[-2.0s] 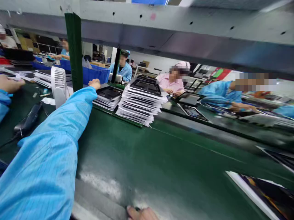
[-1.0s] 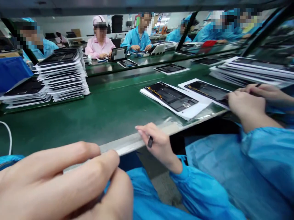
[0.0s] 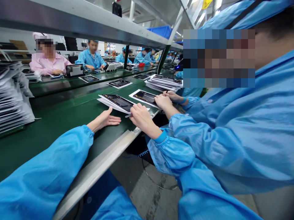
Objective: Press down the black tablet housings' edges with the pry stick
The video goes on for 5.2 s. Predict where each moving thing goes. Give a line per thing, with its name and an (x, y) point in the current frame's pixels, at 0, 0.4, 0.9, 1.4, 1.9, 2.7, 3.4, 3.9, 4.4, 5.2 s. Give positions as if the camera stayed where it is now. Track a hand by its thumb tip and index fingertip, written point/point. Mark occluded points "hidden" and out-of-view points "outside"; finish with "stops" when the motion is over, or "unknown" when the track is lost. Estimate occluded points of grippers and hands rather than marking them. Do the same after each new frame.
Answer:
black pry stick: (122, 140) (125, 134) (93, 136) (87, 144) (89, 137) outside outside outside outside outside
black tablet housing on white sheet: (119, 103) (110, 112) (74, 121) (72, 124) (71, 122) (3, 195) outside outside outside (4, 192)
left hand: (117, 107)/(117, 113) (101, 108)/(102, 110) (53, 126)/(51, 117) (63, 158)/(68, 155) (55, 135)/(59, 142) outside outside outside outside outside
right hand: (132, 116)/(130, 115) (118, 129)/(118, 130) (90, 131)/(84, 135) (90, 136)/(83, 143) (84, 132)/(81, 138) outside outside outside outside outside

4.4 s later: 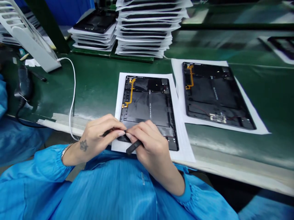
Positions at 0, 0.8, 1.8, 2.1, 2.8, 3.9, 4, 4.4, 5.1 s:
black pry stick: (133, 147) (124, 159) hidden hidden hidden hidden hidden hidden (150, 178)
black tablet housing on white sheet: (148, 111) (149, 112) (139, 112) (138, 110) (137, 108) (136, 108) (135, 108) (137, 111) (138, 112)
left hand: (122, 131)/(125, 131) (116, 135)/(120, 136) (119, 140)/(123, 124) (120, 141)/(126, 122) (120, 141)/(126, 123) (121, 141)/(126, 123) (121, 141)/(127, 123) (119, 141)/(124, 123) (110, 137)/(120, 132)
right hand: (131, 132)/(126, 138) (132, 142)/(120, 134) (144, 138)/(126, 126) (130, 139)/(122, 135) (122, 141)/(124, 140) (130, 139)/(122, 135) (127, 139)/(123, 137) (133, 140)/(124, 130) (135, 150)/(128, 143)

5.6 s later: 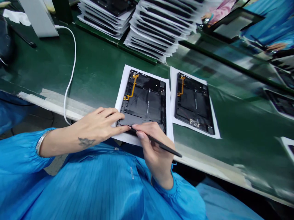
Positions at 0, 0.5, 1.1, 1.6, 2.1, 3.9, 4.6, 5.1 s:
black pry stick: (158, 144) (148, 138) (167, 144) (160, 158) (135, 147) (144, 147) (186, 129) (188, 131)
black tablet housing on white sheet: (145, 104) (145, 103) (143, 104) (144, 105) (141, 107) outside stops
black tablet housing on white sheet: (194, 103) (194, 103) (194, 103) (194, 103) (194, 103) (194, 103) (190, 100) (189, 98)
left hand: (112, 126)/(127, 126) (117, 130)/(125, 126) (119, 127)/(128, 126) (123, 130)/(131, 128) (114, 128)/(116, 132) outside (168, 115)/(171, 119) (174, 116)/(170, 118)
right hand: (139, 131)/(132, 130) (130, 128)/(124, 130) (147, 134)/(141, 136) (142, 141)/(137, 139) (137, 136)/(132, 137) (139, 135)/(134, 138) (202, 127)/(185, 125) (204, 127)/(188, 128)

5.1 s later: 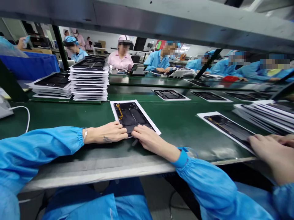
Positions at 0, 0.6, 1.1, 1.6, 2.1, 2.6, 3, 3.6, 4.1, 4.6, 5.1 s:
black pry stick: (135, 142) (111, 187) (122, 176) (134, 164) (107, 177) (102, 174) (101, 173) (97, 187) (95, 187) hidden hidden
black tablet housing on white sheet: (132, 117) (114, 138) (113, 141) (112, 142) (115, 137) (115, 138) (115, 138) (116, 138) (116, 139) (114, 137) (116, 136)
left hand: (122, 136)/(121, 138) (81, 169)/(83, 171) (96, 154)/(97, 154) unknown
right hand: (140, 135)/(135, 141) (106, 171)/(100, 167) unknown

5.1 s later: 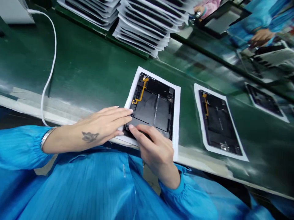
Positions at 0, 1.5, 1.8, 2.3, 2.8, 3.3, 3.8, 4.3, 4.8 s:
black pry stick: hidden hidden (170, 176) hidden hidden hidden hidden (213, 182) (168, 190)
black tablet housing on white sheet: (152, 109) (156, 113) (164, 116) (158, 114) (152, 110) (147, 108) (150, 109) (156, 115) (162, 116)
left hand: (119, 133)/(133, 120) (112, 127)/(124, 115) (112, 129)/(126, 126) (113, 134)/(123, 132) (116, 140)/(121, 138) (116, 140)/(121, 137) (117, 140)/(121, 138) (104, 126)/(116, 125) (114, 133)/(127, 131)
right hand: (141, 134)/(129, 127) (168, 141)/(171, 129) (157, 171)/(142, 147) (149, 147)/(157, 119) (142, 134)/(129, 127) (135, 135)/(127, 129) (129, 137)/(128, 135) (180, 157)/(173, 139) (145, 165)/(143, 149)

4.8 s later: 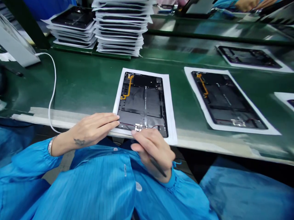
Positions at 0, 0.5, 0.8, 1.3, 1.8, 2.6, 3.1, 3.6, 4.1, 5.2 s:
black pry stick: (155, 164) (149, 159) (164, 156) (145, 126) (144, 130) (162, 148) (156, 156) (143, 143) (131, 137) hidden
black tablet housing on white sheet: (142, 103) (141, 102) (141, 101) (139, 99) (140, 100) (140, 101) (140, 101) (142, 102) (148, 101) (71, 4)
left hand: (108, 127)/(119, 124) (110, 126)/(120, 122) (119, 127)/(126, 122) (121, 127)/(126, 124) (113, 128)/(121, 125) (123, 127)/(130, 124) (122, 129)/(129, 125) (113, 130)/(114, 131) (113, 108)/(110, 112) outside
right hand: (134, 147)/(130, 134) (136, 135)/(130, 129) (143, 135)/(137, 130) (129, 121)/(124, 124) (127, 124)/(123, 127) (140, 136)/(136, 134) (139, 138)/(134, 137) (138, 134)/(132, 131) (143, 128)/(130, 129) unknown

